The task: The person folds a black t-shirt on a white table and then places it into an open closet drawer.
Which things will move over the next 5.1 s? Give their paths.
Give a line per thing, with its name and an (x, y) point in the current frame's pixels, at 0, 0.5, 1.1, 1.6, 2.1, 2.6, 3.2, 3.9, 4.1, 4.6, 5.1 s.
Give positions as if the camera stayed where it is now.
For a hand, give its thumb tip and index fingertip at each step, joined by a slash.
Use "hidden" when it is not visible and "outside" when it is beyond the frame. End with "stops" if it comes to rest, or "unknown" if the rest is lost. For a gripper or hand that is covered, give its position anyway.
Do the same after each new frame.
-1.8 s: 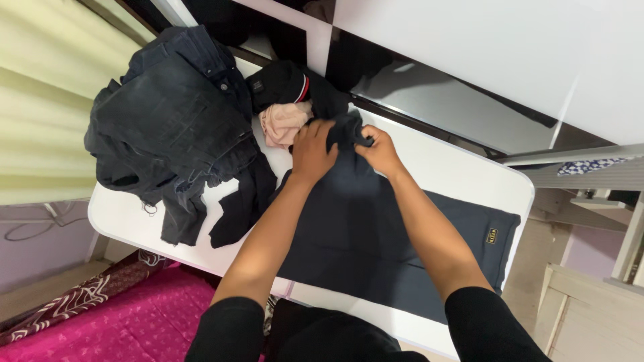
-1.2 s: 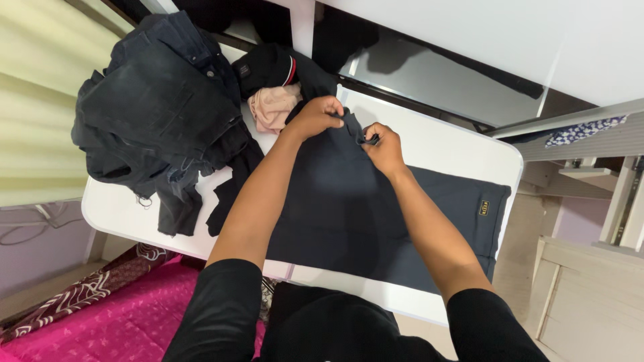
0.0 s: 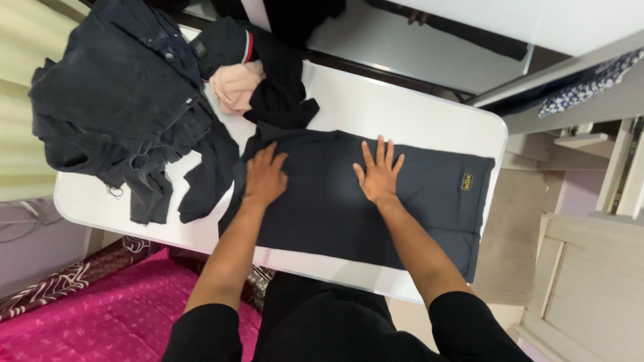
black t-shirt with small yellow label: (357, 199) (363, 214) (377, 243) (378, 278) (372, 291) (367, 285) (368, 279) (362, 269) (364, 271) (377, 275) (383, 284)
left hand: (282, 174)/(285, 153) (309, 174)/(313, 159) (319, 187)/(316, 179) (310, 224)/(309, 218) (297, 257)/(296, 250) (310, 272)/(313, 259) (344, 269)/(347, 263) (396, 271)/(398, 256) (393, 273)/(396, 257) (380, 276)/(381, 257) (305, 263)/(302, 252)
right hand: (354, 166)/(364, 143) (411, 180)/(417, 157) (474, 207)/(480, 201) (485, 254)/(489, 250) (477, 300)/(481, 297) (468, 298)/(469, 295) (475, 298)/(476, 292) (478, 268)/(491, 266) (491, 272)/(501, 275) (477, 286)/(484, 278) (405, 284)/(407, 277)

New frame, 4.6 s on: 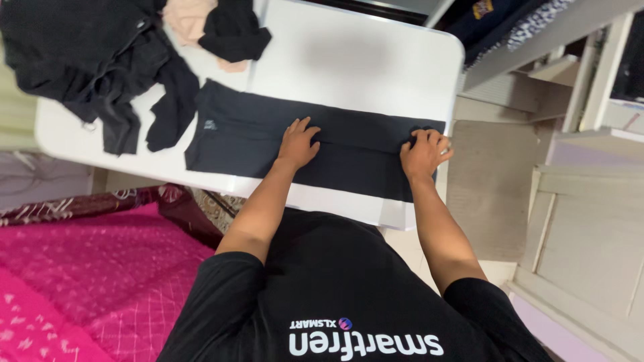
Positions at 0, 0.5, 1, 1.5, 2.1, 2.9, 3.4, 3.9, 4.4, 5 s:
black t-shirt with small yellow label: (314, 144) (316, 144) (316, 132) (311, 129) (311, 125) (311, 125) (309, 134) (301, 137) (308, 138) (308, 138)
left hand: (317, 145)/(318, 128) (242, 130)/(239, 120) (222, 93)/(218, 82) (219, 90)/(220, 82) (226, 99)/(229, 81) (225, 100)/(215, 78) (293, 149)/(287, 124) (299, 157)/(299, 132) (346, 171)/(340, 142) (352, 173)/(354, 148)
right hand: (408, 145)/(413, 136) (334, 140)/(335, 132) (282, 132)/(284, 120) (287, 121)/(286, 115) (290, 130)/(291, 116) (313, 126)/(327, 106) (364, 154)/(383, 138) (389, 167)/(406, 150) (413, 171)/(429, 149) (427, 181)/(440, 167)

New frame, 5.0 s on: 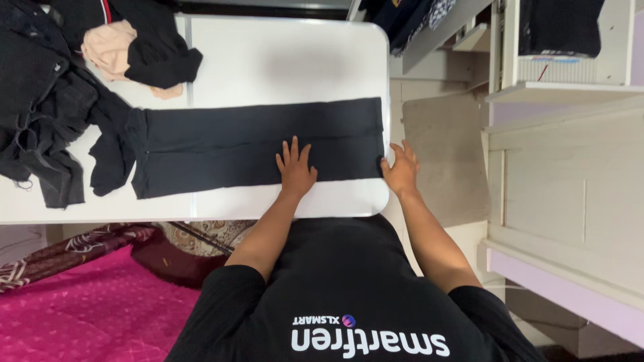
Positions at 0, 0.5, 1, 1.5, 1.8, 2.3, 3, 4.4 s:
black t-shirt with small yellow label: (260, 145) (274, 131) (282, 103) (285, 97) (288, 97) (308, 87) (290, 88) (249, 95)
left hand: (312, 169)/(307, 145) (366, 146)/(355, 120) (412, 120)/(391, 97) (413, 117)/(397, 99) (406, 109)/(400, 102) (420, 95)/(407, 83) (389, 86)/(372, 68) (266, 108)/(254, 98)
right hand: (383, 161)/(392, 145) (401, 123)/(401, 108) (406, 68)/(401, 51) (393, 65)/(395, 54) (392, 60)/(394, 52) (412, 45)/(410, 27) (365, 39)/(359, 28) (260, 56)/(256, 56)

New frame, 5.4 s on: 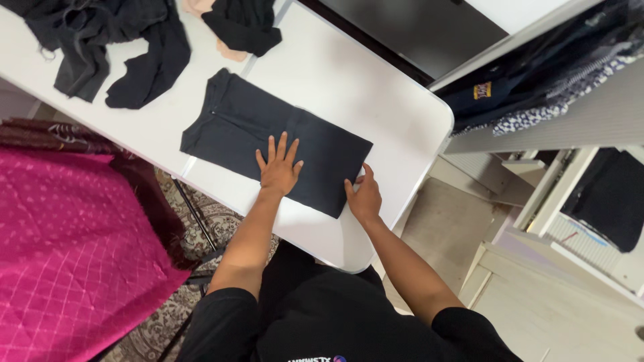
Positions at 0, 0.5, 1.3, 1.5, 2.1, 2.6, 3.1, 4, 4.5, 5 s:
black t-shirt with small yellow label: (277, 141) (281, 159) (325, 180) (326, 183) (330, 182) (334, 214) (352, 241) (331, 211) (326, 211) (324, 204)
left hand: (301, 162)/(296, 139) (304, 183)/(298, 159) (330, 213)/(337, 188) (355, 227)/(356, 206) (364, 236)/(374, 223) (342, 260)/(344, 252) (331, 277)/(335, 271) (295, 183)/(294, 178) (287, 178)/(283, 176) (285, 186)/(273, 171)
right hand: (346, 181)/(365, 163) (352, 198)/(362, 198) (384, 224)/(391, 227) (382, 221)/(387, 226) (394, 226)/(399, 199) (401, 252)/(408, 245) (412, 279)/(415, 273) (363, 175)/(364, 177) (358, 172)/(360, 173) (356, 180)/(364, 172)

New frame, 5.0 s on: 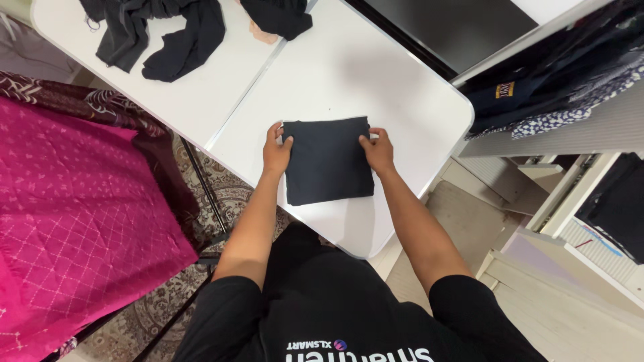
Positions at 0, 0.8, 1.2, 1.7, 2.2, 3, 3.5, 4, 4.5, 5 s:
black t-shirt with small yellow label: (328, 160) (328, 155) (308, 139) (291, 111) (289, 109) (288, 106) (287, 108) (286, 105) (292, 119) (307, 154)
left hand: (292, 137)/(281, 122) (297, 175)/(291, 171) (277, 162)/(274, 163) (256, 113)/(253, 118) (248, 97)/(251, 94) (285, 129)/(270, 110) (255, 82)/(236, 70) (250, 88)/(237, 79) (266, 144)/(253, 129) (272, 167)/(263, 163)
right hand: (361, 138)/(370, 132) (362, 177)/(368, 180) (346, 152)/(351, 153) (329, 101)/(336, 104) (323, 83)/(331, 91) (313, 123)/(317, 103) (293, 90)/(294, 69) (306, 87)/(321, 65) (321, 135)/(337, 118) (335, 178)/(354, 165)

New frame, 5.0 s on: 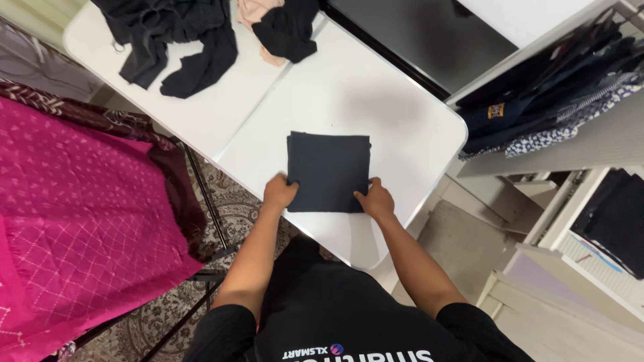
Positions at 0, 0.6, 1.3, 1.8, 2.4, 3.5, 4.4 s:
black t-shirt with small yellow label: (328, 172) (326, 178) (371, 206) (480, 273) (563, 329) outside outside
left hand: (296, 185)/(287, 182) (299, 175)/(302, 158) (339, 200)/(348, 167) (438, 263)/(468, 225) (512, 302)/(558, 270) outside outside
right hand: (355, 194)/(372, 182) (351, 172)/(364, 167) (402, 214)/(408, 195) (515, 294)/(532, 274) outside/(630, 351) outside outside

